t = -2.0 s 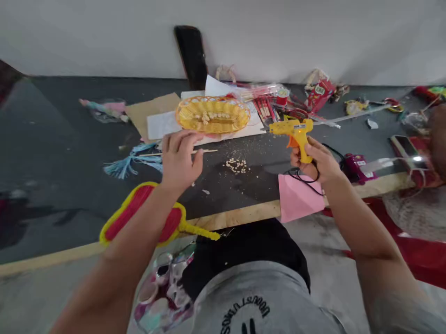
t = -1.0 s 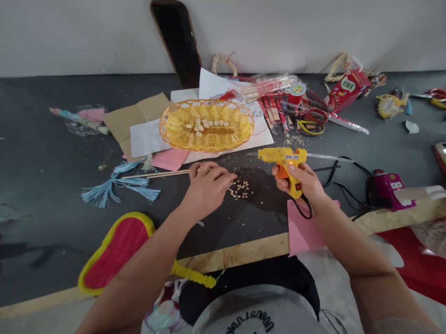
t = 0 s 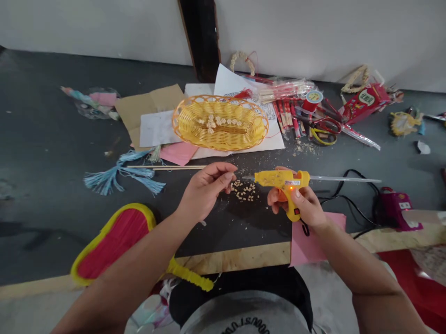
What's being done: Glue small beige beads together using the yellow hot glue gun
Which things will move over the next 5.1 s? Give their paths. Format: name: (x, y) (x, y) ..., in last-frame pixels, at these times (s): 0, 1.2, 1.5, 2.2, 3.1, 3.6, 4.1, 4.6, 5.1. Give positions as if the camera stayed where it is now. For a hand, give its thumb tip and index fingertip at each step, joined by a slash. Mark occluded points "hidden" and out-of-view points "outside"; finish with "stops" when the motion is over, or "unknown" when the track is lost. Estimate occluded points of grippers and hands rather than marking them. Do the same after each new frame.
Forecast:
right hand: (294, 190)/(277, 175) (288, 191)/(270, 178) (287, 191)/(273, 175) (286, 191)/(275, 185) (286, 191)/(281, 199) (286, 191)/(283, 201) (286, 191)/(283, 202) (289, 190)/(280, 201) (290, 188)/(274, 187)

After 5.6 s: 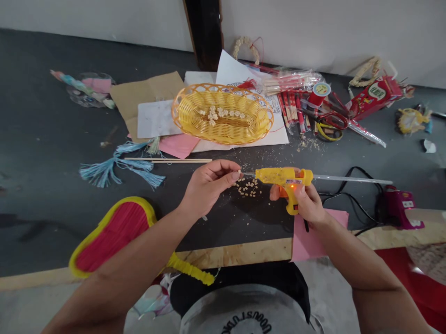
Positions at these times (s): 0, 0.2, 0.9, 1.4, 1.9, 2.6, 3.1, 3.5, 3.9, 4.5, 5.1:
yellow hot glue gun: (288, 180) (288, 180) (286, 180) (286, 180) (285, 181) (304, 160) stops
small beige bead: (240, 172) (241, 173) (242, 173) (242, 173) (242, 173) (235, 166) (235, 165) (236, 167) (242, 173) (249, 180) (249, 182)
left hand: (241, 174)/(238, 169) (243, 176)/(241, 171) (242, 177)/(242, 172) (243, 176)/(241, 172) (242, 176)/(242, 172) (237, 169)/(235, 163) (237, 168)/(235, 162) (238, 170)/(237, 164) (245, 176)/(243, 171) (249, 183)/(247, 180) (249, 184)/(248, 182)
right hand: (300, 185)/(280, 175) (298, 186)/(280, 174) (293, 185)/(280, 174) (292, 187)/(279, 175) (293, 186)/(279, 175) (312, 153)/(307, 160) (267, 185)/(262, 187) (260, 182)/(255, 186) (256, 179)/(254, 183) (251, 182)/(252, 185) (250, 183)/(252, 186)

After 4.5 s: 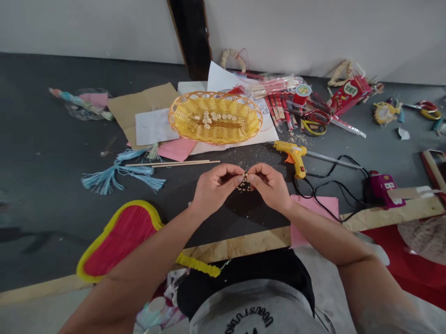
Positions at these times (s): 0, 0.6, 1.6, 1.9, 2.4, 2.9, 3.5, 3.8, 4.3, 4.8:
small beige bead: (245, 174) (245, 176) (245, 175) (244, 175) (245, 176) (249, 169) (267, 153) (275, 153) (265, 178) (265, 176)
small beige bead: (247, 174) (246, 176) (246, 175) (247, 175) (246, 176) (250, 170) (269, 153) (276, 153) (266, 178) (266, 176)
left hand: (245, 177)/(243, 174) (245, 178)/(244, 176) (244, 177)/(242, 177) (244, 177)/(242, 177) (243, 177)/(242, 178) (236, 167)/(233, 163) (231, 167)/(229, 159) (224, 167)/(235, 167) (240, 178)/(247, 175) (248, 174)/(249, 174)
right hand: (247, 175)/(248, 178) (246, 176)/(248, 179) (246, 178)/(246, 180) (247, 178)/(246, 180) (247, 178)/(246, 181) (251, 171)/(251, 172) (269, 154)/(270, 156) (277, 155)/(277, 157) (270, 177)/(267, 179) (272, 176)/(269, 169)

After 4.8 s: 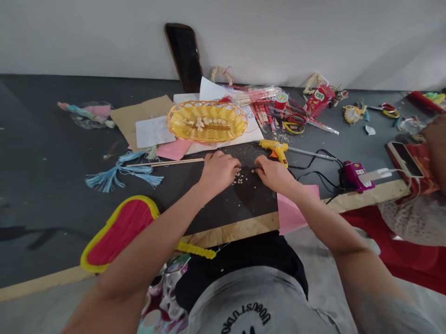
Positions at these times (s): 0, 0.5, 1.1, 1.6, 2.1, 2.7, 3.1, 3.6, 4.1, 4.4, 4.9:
yellow hot glue gun: (277, 149) (277, 151) (285, 143) (272, 142) (259, 154) (256, 156) stops
left hand: (237, 168)/(239, 169) (238, 164)/(239, 168) (220, 157)/(221, 156) (221, 159)/(220, 155) (221, 160)/(219, 156) stops
right hand: (259, 169)/(256, 165) (285, 157)/(284, 158) (288, 145)/(287, 153) (272, 151)/(268, 145) (263, 159)/(256, 163) (259, 162)/(253, 168) (259, 163)/(254, 171) stops

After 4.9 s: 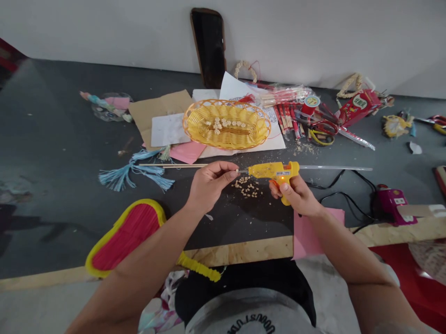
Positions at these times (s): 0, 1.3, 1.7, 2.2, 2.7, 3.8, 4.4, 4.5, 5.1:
yellow hot glue gun: (279, 174) (306, 162) stops
small beige bead: (238, 172) (233, 165) (233, 166) (233, 164) (242, 174) (250, 187) (252, 180) (251, 180) (247, 185)
small beige bead: hidden hidden hidden hidden (252, 174) (250, 189) (254, 180) (253, 181) (249, 186)
left hand: (239, 173)/(236, 169) (235, 167)/(234, 162) (234, 167)/(234, 162) (234, 166)/(234, 163) (241, 176)/(243, 175) (246, 183)/(251, 185) (244, 179)/(246, 174) (247, 181)/(247, 181) (251, 185)/(249, 188)
right hand: (281, 184)/(276, 190) (308, 161)/(307, 166) (257, 176)/(249, 175) (249, 177)/(246, 181) (252, 178)/(251, 171) (249, 192)/(249, 178) (252, 183)/(251, 180) (252, 184)/(251, 182) (250, 188)/(246, 186)

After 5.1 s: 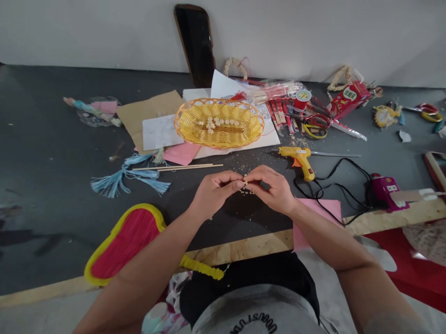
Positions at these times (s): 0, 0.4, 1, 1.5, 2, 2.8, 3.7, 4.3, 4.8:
small beige bead: (244, 183) (246, 187) (248, 188) (249, 188) (250, 188) (250, 185) (255, 173) (257, 180) (257, 180)
small beige bead: (246, 183) (249, 187) (250, 188) (251, 188) (252, 188) (252, 185) (257, 173) (259, 180) (259, 180)
left hand: (247, 182)/(246, 186) (248, 185)/(245, 191) (247, 187)/(244, 192) (247, 188)/(244, 192) (247, 188)/(245, 193) (247, 184)/(245, 187) (235, 178)/(239, 175) (234, 178)/(239, 174) (230, 177)/(238, 167)
right hand: (247, 186)/(243, 184) (246, 190)/(242, 187) (246, 191)/(243, 188) (245, 191)/(243, 188) (246, 191)/(244, 188) (247, 187)/(244, 185) (256, 169)/(252, 168) (267, 171)/(259, 160) (304, 167)/(298, 157)

